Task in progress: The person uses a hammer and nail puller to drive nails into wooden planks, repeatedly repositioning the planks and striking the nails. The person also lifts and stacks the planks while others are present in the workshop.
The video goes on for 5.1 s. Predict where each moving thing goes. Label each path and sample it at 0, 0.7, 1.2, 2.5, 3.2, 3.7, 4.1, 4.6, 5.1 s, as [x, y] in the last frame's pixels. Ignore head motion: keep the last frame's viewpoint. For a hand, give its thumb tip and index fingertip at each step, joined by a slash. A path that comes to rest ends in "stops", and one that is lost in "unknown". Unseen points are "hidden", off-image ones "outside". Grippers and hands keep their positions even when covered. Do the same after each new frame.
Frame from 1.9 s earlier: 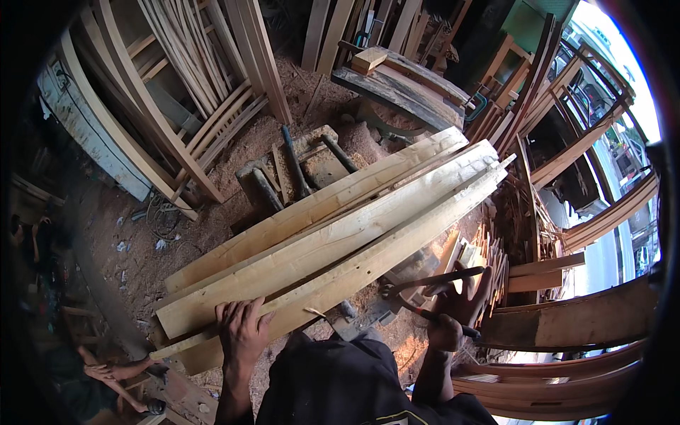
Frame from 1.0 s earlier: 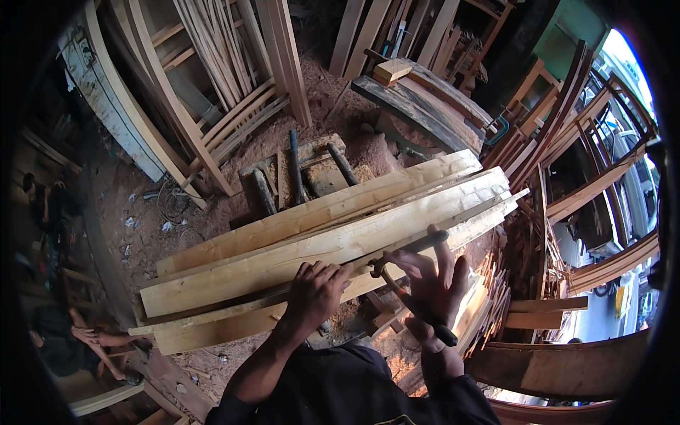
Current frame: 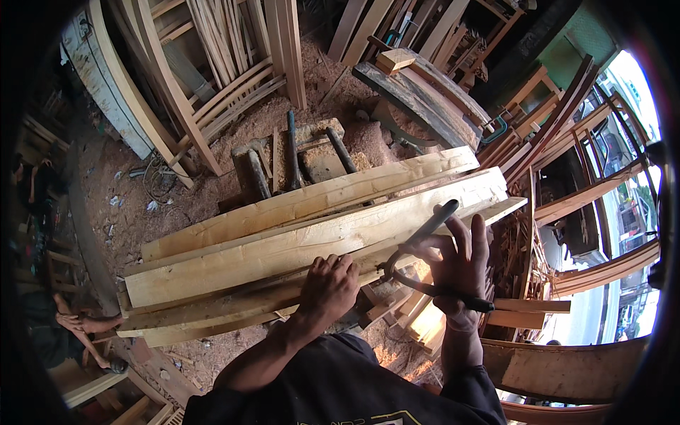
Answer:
long black-handled pincers: [427, 263] [417, 270] [412, 271] [420, 272] [418, 266] [400, 224] [390, 206] [364, 207] [425, 157]
left hand: [355, 279]/[350, 272] [354, 276]/[350, 275] [355, 277]/[352, 276] [363, 281]/[378, 266] [359, 284]/[376, 265] [354, 280]/[362, 264] [352, 277]/[356, 263] [348, 279]/[353, 266] [348, 274]/[356, 255]
right hand: [458, 310]/[478, 208] [469, 248]/[426, 218] [457, 249]/[416, 222] [421, 329]/[454, 224] [427, 289]/[414, 226] [403, 226]/[391, 175] [389, 206]/[377, 159] [348, 181]/[343, 169] [444, 142]/[435, 92]

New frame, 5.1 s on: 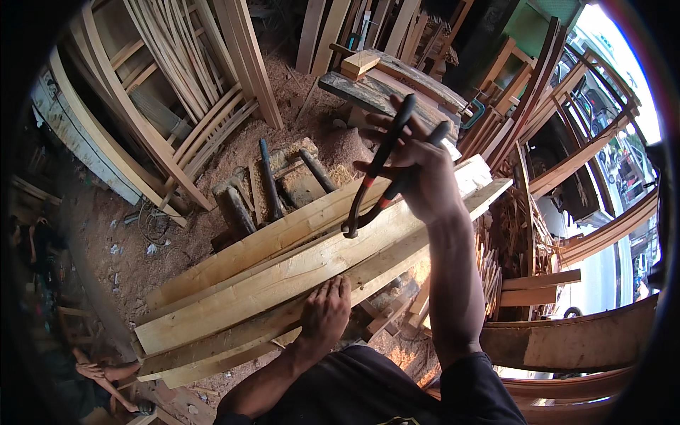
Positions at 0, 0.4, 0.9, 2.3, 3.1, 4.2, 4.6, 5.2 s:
long black-handled pincers: [385, 176] [435, 243] [383, 263] [370, 261] [361, 249] [352, 228] [355, 231] [369, 211]
long pale wooden plank: [336, 289] [335, 292] [333, 295] [330, 298] [329, 298] [337, 289] [327, 296] [318, 310]
left hand: [338, 296]/[343, 276] [339, 294]/[341, 277] [342, 292]/[344, 280] [343, 294]/[345, 281] [347, 294]/[346, 279] [337, 301]/[337, 288] [263, 339]/[244, 315] [265, 334]/[241, 334]
right hand: [399, 159]/[387, 102] [469, 237]/[467, 166] [410, 304]/[395, 203] [382, 295]/[369, 192] [369, 270]/[358, 181] [343, 225]/[322, 177] [344, 248]/[322, 195] [369, 220]/[346, 169]

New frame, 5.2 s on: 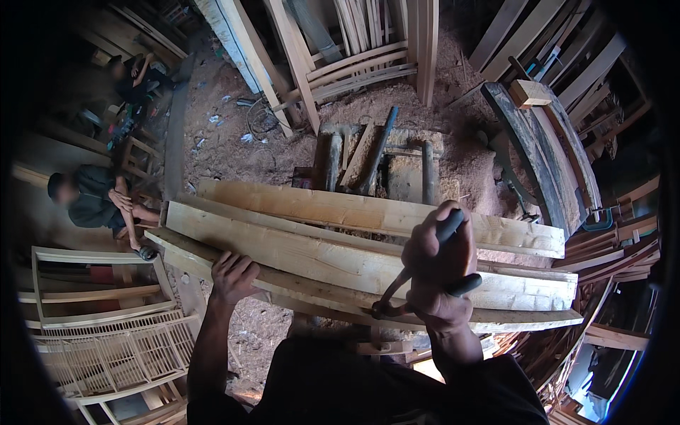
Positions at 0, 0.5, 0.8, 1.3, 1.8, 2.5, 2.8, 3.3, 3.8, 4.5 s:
long black-handled pincers: [423, 278] [440, 288] [448, 294] [454, 327] [411, 338] [450, 308] [496, 350] [353, 358] [342, 350] [381, 375]
long pale wooden plank: [329, 300] [331, 296] [335, 285] [338, 285] [339, 285] [349, 284] [346, 283] [347, 277] [333, 281] [336, 283]
left hand: [269, 284]/[249, 269] [276, 283]/[252, 269] [282, 278]/[257, 265] [284, 279]/[261, 263] [288, 279]/[266, 259] [282, 279]/[264, 260] [283, 276]/[262, 262] [282, 277]/[262, 257] [285, 277]/[267, 256] [299, 283]/[293, 268]
right hand: [414, 290]/[439, 211] [477, 287]/[498, 220] [499, 301]/[520, 258] [469, 351]/[557, 253] [408, 344]/[529, 280] [500, 292]/[539, 281] [550, 352]/[570, 339] [349, 357]/[370, 340] [330, 361]/[339, 332] [383, 397]/[418, 366]

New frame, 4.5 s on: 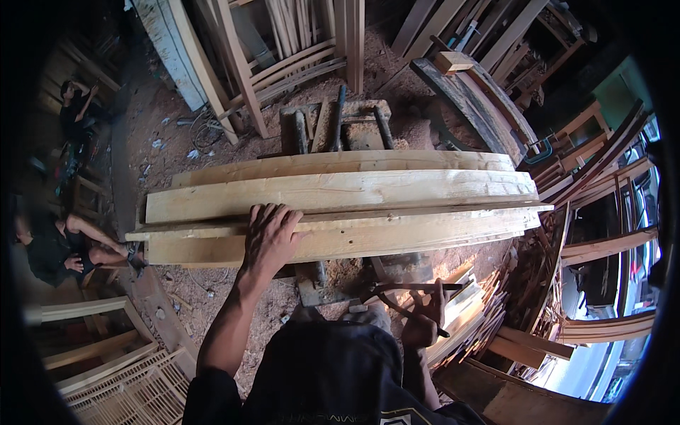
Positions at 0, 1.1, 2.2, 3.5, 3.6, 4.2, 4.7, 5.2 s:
long black-handled pincers: [409, 300] [496, 309] [532, 248] [582, 186] [580, 182] [568, 191] stops
long pale wooden plank: [340, 220] [402, 209] [335, 211] [461, 208] [458, 209] [450, 214] stops
left hand: [305, 233]/[297, 217] [367, 217]/[362, 201] [358, 191]/[354, 196] [502, 216]/[497, 198] [500, 216]/[496, 201] [497, 215]/[497, 204] [497, 218]/[498, 211] [501, 217]/[500, 213]
right hand: [422, 318]/[437, 279] [501, 314]/[503, 291] [525, 237]/[522, 228] [597, 199]/[579, 165] [596, 193]/[573, 159] [572, 210]/[563, 162] [572, 222]/[561, 168] [561, 211]/[564, 166]

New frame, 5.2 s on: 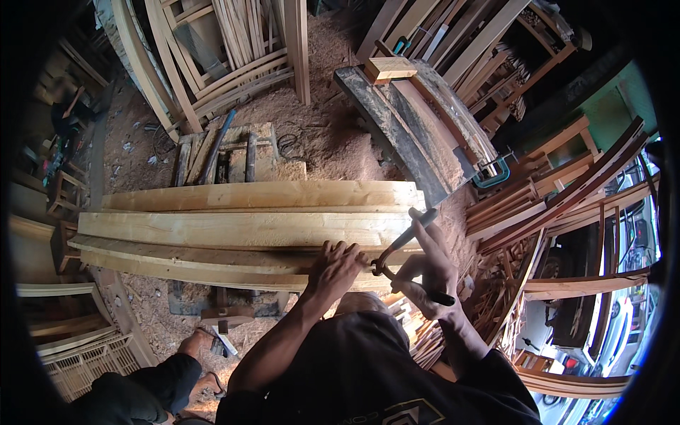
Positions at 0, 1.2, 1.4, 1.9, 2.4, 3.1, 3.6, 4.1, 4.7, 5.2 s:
long black-handled pincers: [406, 262] [407, 243] [401, 241] [409, 224] [410, 230] [403, 224] [398, 224] [396, 223] [399, 229] [398, 230]
long pale wooden plank: [253, 261] [249, 259] [248, 256] [247, 250] [251, 254] [241, 255] stops
left hand: [357, 267]/[360, 261] [352, 259]/[378, 230] [355, 259]/[373, 232] [354, 251]/[375, 225] [357, 255]/[373, 227] [396, 224]/[396, 222] [395, 227]/[394, 221] [392, 229]/[393, 221] [399, 237]/[394, 230] [390, 233]/[397, 220]
right hand: [398, 289]/[415, 216] [420, 284]/[429, 219] [429, 312]/[425, 226] [430, 257]/[448, 189] [438, 273]/[438, 184] [429, 241]/[416, 215] [407, 236]/[394, 223] [403, 225]/[391, 214] [386, 240]/[438, 186] [385, 251]/[400, 181]

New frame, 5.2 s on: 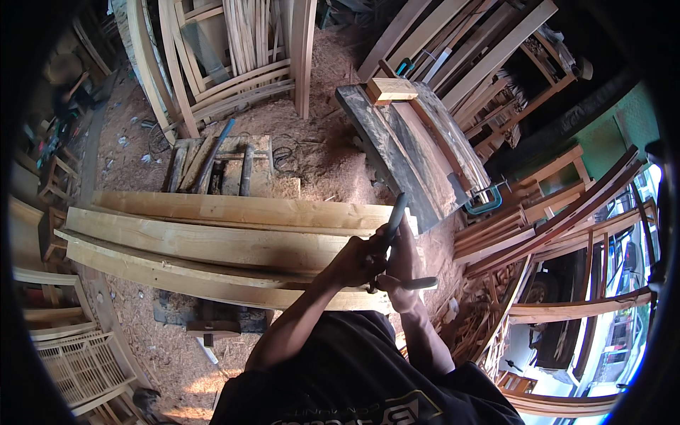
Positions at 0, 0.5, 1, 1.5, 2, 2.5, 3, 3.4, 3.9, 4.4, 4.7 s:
long black-handled pincers: [393, 259] [396, 268] [428, 283] [411, 304] [400, 303] [389, 289] [394, 270] [388, 268] [395, 272] [394, 282] [393, 284]
long pale wooden plank: [227, 270] [236, 276] [238, 290] [236, 281] [232, 278] [243, 281] [240, 276] [237, 276] [226, 274] stops
left hand: [384, 260]/[391, 248] [331, 327]/[337, 301] [300, 312]/[328, 293] [308, 299]/[329, 283] [307, 301]/[328, 284] [334, 301]/[349, 287] [345, 295]/[372, 258] [351, 299]/[374, 265] [351, 300]/[372, 276] [352, 297]/[377, 269] [351, 297]/[377, 268]
right hand: [383, 283]/[399, 211] [394, 271]/[411, 230] [438, 291]/[469, 251] [422, 301]/[436, 246] [409, 314]/[407, 273] [389, 313]/[377, 293] [403, 290]/[427, 235] [384, 280]/[428, 223] [385, 306]/[418, 222] [388, 312]/[390, 243] [385, 259]/[382, 242]

